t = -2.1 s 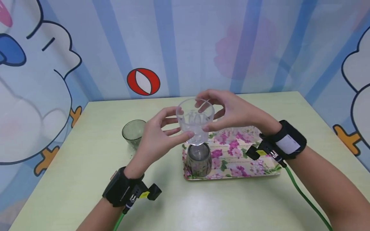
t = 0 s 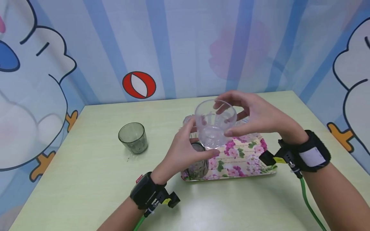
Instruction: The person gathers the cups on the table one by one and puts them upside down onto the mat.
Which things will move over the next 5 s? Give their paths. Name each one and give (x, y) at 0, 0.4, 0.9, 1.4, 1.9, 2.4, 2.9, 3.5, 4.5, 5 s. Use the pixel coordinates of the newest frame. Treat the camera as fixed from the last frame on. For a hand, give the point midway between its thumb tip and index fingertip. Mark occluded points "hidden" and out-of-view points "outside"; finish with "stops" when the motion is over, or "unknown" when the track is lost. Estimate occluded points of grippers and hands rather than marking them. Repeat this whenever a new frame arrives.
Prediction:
clear faceted cup: hidden (216, 123) (220, 122) (222, 123) (222, 124) (221, 122) (218, 121) (217, 122) (217, 129) (216, 131)

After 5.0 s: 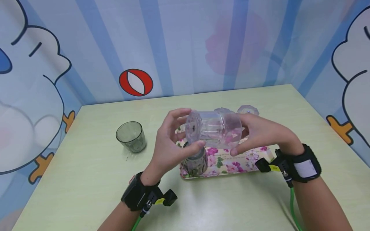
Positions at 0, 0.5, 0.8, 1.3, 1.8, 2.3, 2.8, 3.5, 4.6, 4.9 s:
clear faceted cup: (214, 129) (214, 132) (215, 133) (216, 137) (215, 137) (212, 133) (214, 125) (212, 123) (218, 128) (225, 127)
left hand: (195, 126) (197, 128) (201, 130) (204, 133) (205, 132) (201, 125) (200, 127) (201, 128) (207, 129) (212, 125)
right hand: (220, 135) (222, 125) (218, 130) (216, 136) (215, 136) (215, 135) (216, 128) (216, 127) (219, 122) (224, 122)

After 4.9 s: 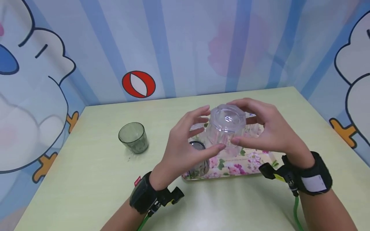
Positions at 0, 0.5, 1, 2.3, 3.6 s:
clear faceted cup: (226, 128) (236, 138) (235, 145) (229, 151) (229, 152)
left hand: (214, 127) (226, 136) (227, 141) (222, 146) (222, 149)
right hand: (225, 123) (234, 132) (234, 137) (228, 146) (227, 148)

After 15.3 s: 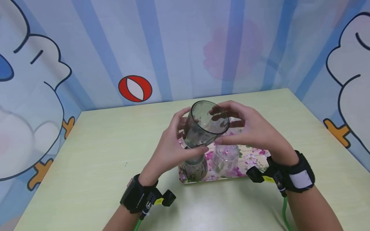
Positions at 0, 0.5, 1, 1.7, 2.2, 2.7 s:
left hand: (197, 127) (194, 125) (190, 123) stops
right hand: (212, 124) (212, 124) (211, 125) (209, 131) (208, 135) (206, 141)

